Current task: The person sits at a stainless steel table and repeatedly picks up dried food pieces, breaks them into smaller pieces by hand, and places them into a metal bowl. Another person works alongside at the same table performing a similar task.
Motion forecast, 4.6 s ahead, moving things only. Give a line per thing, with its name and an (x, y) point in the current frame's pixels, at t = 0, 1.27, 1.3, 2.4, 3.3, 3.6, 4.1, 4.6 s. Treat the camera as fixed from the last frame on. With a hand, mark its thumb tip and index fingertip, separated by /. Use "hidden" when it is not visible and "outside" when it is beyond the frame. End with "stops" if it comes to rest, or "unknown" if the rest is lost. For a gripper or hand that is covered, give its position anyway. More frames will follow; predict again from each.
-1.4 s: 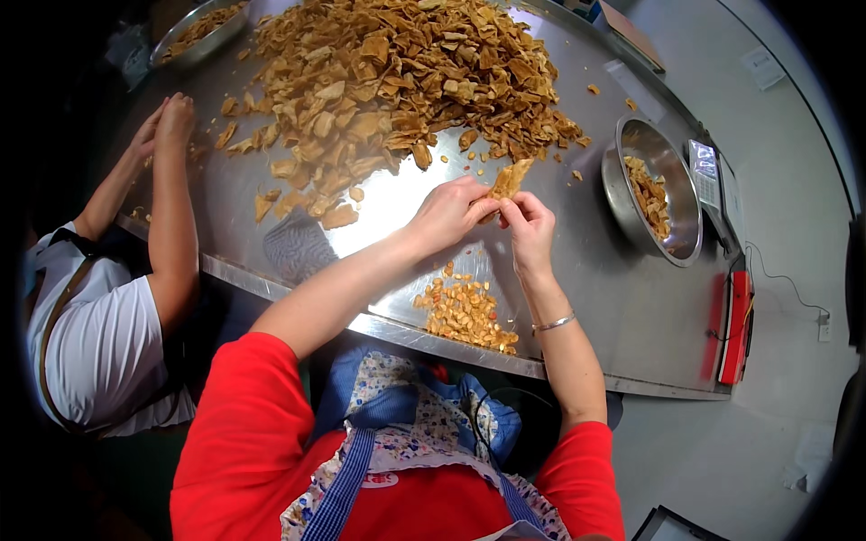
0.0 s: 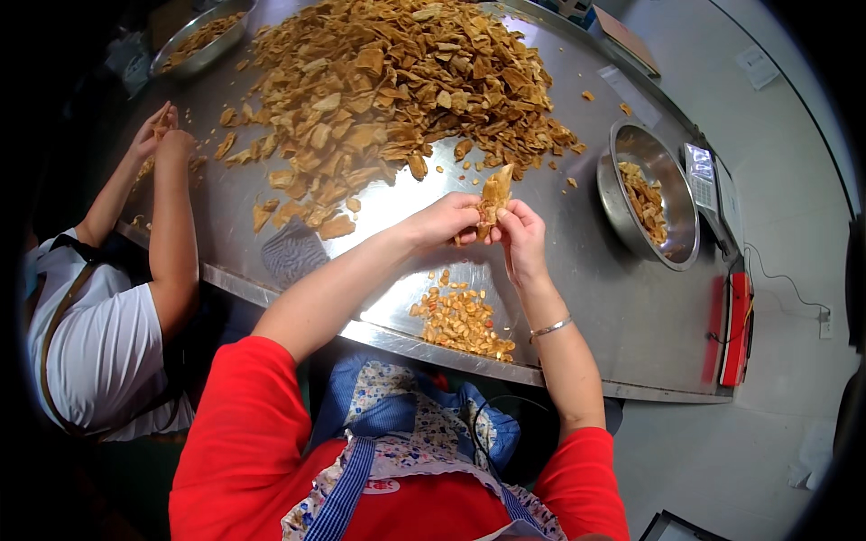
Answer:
bunch of dried fruit slices: (494, 197) (473, 208) (474, 210) (466, 237) (461, 188) (472, 185) stops
left hand: (487, 219)/(496, 227) (477, 206)/(478, 211) (479, 208)/(478, 213) (470, 228)/(472, 232) (455, 185)/(459, 188) (474, 190)/(470, 198) (475, 214)/(478, 210) (472, 207)/(476, 202)
right hand: (500, 208)/(496, 213) (483, 212)/(495, 208) (479, 213)/(492, 209) (477, 218)/(479, 209) (473, 268)/(476, 266) (476, 218)/(478, 222) (491, 214)/(492, 223) (496, 203)/(502, 194)

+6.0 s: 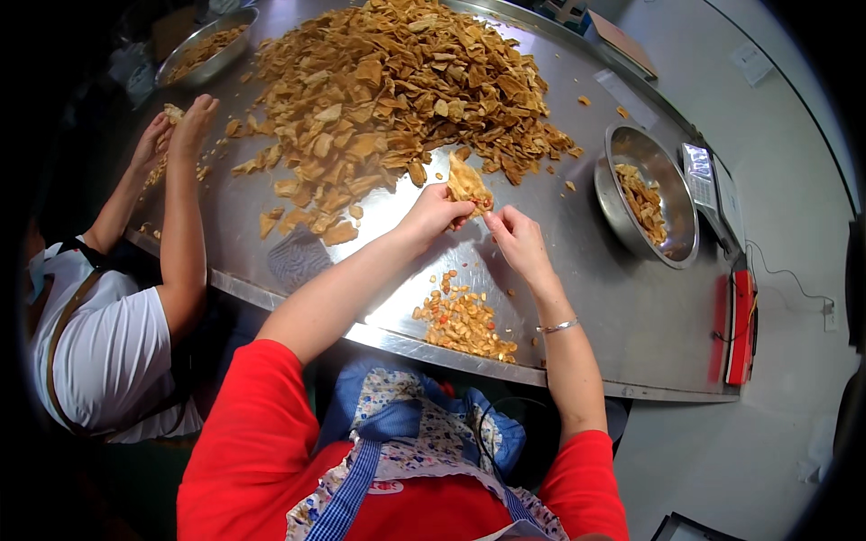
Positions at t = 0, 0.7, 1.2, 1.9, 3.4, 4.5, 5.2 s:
bunch of dried fruit slices: (468, 185) (474, 195) (472, 189) (478, 187) (430, 184) (471, 203) (475, 205)
left hand: (475, 206)/(475, 205) (476, 221)/(476, 218) (476, 216)/(476, 212) (472, 205)/(480, 201) (429, 148)/(432, 166) (481, 210)/(470, 205) (478, 203)/(476, 213)
right hand: (487, 216)/(497, 230) (495, 224)/(489, 243) (486, 223)/(490, 222) (508, 205)/(501, 209) (463, 267)/(451, 267) (507, 195)/(492, 219) (498, 209)/(498, 229)

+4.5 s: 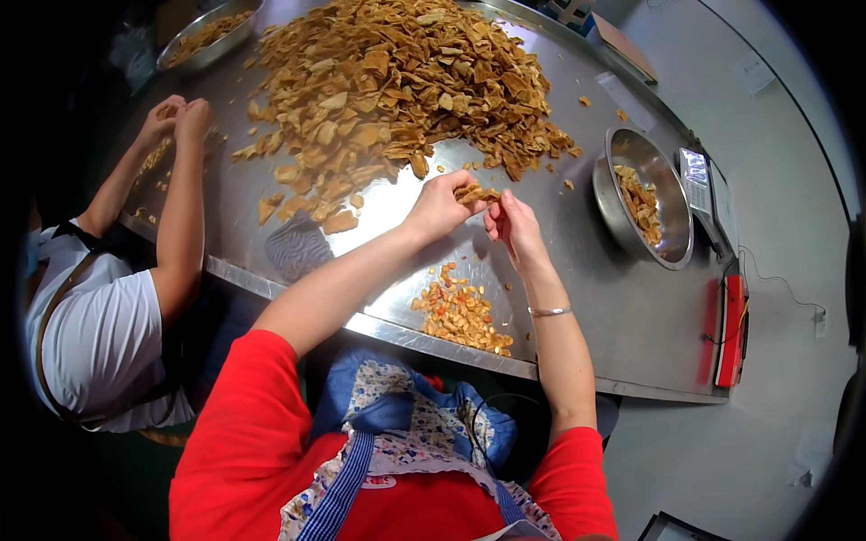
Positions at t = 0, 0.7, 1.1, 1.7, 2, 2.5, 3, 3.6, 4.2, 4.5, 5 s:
bunch of dried fruit slices: (474, 196) (478, 198) (471, 199) (473, 201) (477, 207) (446, 192) (451, 197) (461, 191) (460, 190) (446, 181) (464, 198)
left hand: (483, 203)/(473, 198) (480, 196)/(477, 207) (479, 200)/(480, 201) (485, 210)/(486, 208) (485, 208)/(486, 206) (450, 188)/(456, 184) (474, 199)/(463, 204) (480, 195)/(481, 199) (469, 189)/(468, 191) (466, 177)/(469, 180) (482, 206)/(475, 201)
right hand: (509, 190)/(494, 213) (500, 202)/(499, 223) (495, 207)/(491, 218) (487, 204)/(494, 205) (508, 198)/(502, 209) (463, 296)/(455, 289) (501, 172)/(501, 164) (486, 201)/(487, 198) (477, 192)/(480, 190) (498, 227)/(492, 223) (508, 217)/(500, 219)

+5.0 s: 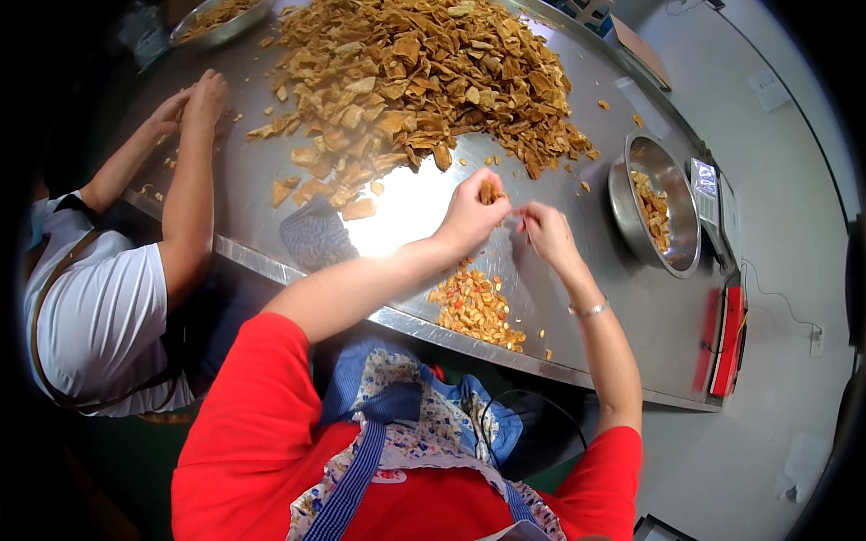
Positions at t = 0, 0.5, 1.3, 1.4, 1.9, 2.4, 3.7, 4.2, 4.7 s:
bunch of dried fruit slices: (489, 193) (494, 209) (494, 202) (486, 197) (487, 208) (489, 200) (489, 204) (487, 214) (488, 206)
small dried fruit piece: hidden (480, 162) (525, 205) (527, 205) (517, 214) (516, 206) (519, 212) (508, 234) (517, 209)
left hand: (505, 203)/(499, 198) (504, 211)/(513, 207) (514, 211)/(517, 203) (514, 204)/(516, 199) (513, 212)/(512, 215) (512, 211)/(508, 210) (514, 210)/(510, 209) (504, 230)/(503, 227) (513, 213)/(504, 213)
right hand: (527, 216)/(518, 216) (488, 164)/(492, 162) (534, 204)/(525, 215) (536, 205)/(528, 216) (525, 213)/(520, 220) (515, 218)/(521, 216) (531, 210)/(523, 221) (514, 225)/(516, 224) (518, 215)/(528, 218)

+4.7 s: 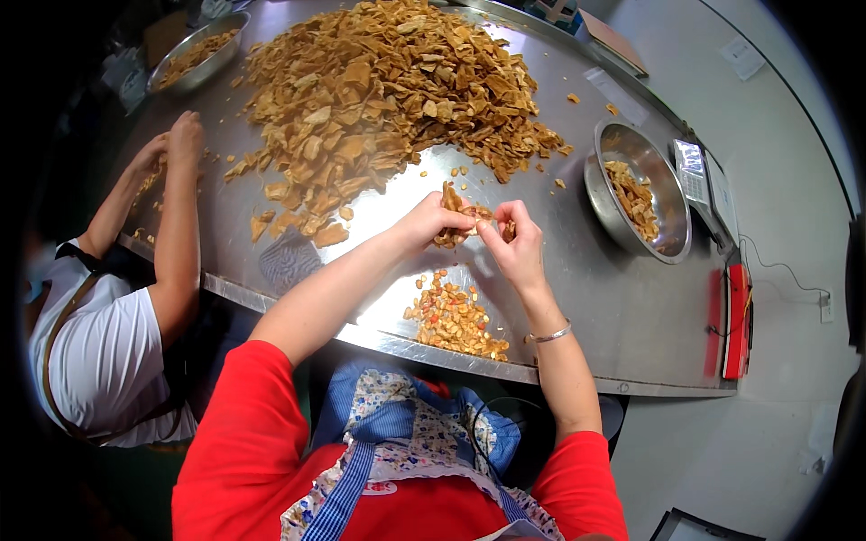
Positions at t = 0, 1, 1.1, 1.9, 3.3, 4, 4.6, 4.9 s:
bunch of dried fruit slices: (452, 216) (426, 196) (422, 190) hidden hidden hidden hidden hidden
small dried fruit piece: (482, 215) (455, 193) (451, 183) hidden hidden hidden hidden hidden
left hand: (478, 220)/(470, 221) (447, 199)/(447, 200) (443, 188)/(444, 189) (651, 175)/(636, 166) (470, 210)/(477, 212) (475, 219)/(477, 214) stops
right hand: (483, 222)/(495, 223) (485, 224)/(479, 239) (484, 227)/(479, 243) (434, 293)/(429, 289) (488, 217)/(487, 212) (485, 223)/(487, 222) stops

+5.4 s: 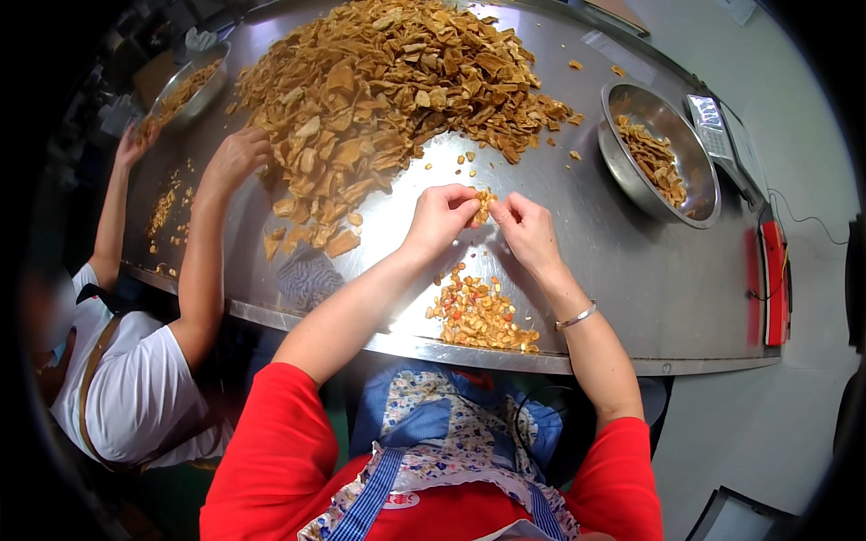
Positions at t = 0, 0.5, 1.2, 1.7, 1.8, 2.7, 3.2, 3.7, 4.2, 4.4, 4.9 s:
seedy dried fruit piece: (483, 206) (487, 206) (457, 177) (481, 214) (486, 226) (485, 220) (479, 217) (472, 214) (464, 211) (455, 205) hidden
flat dried fruit piece: hidden hidden hidden hidden hidden hidden hidden (464, 197) (491, 205) (487, 210) (480, 211)
left hand: (481, 205)/(485, 202) (476, 199)/(489, 199) (455, 178)/(464, 178) (481, 210)/(480, 214) (485, 216)/(483, 221) (482, 206)/(483, 213) (414, 182)/(411, 171) (456, 188)/(457, 190) (493, 217)/(492, 200) (484, 203)/(491, 198) (477, 196)/(479, 201)
right hand: (490, 205)/(505, 223) (500, 200)/(495, 218) (490, 223)/(493, 232) (498, 216)/(497, 202) (495, 215)/(494, 203) (502, 212)/(502, 214) (482, 262)/(477, 262) (495, 203)/(486, 205) (500, 202)/(497, 205) stops

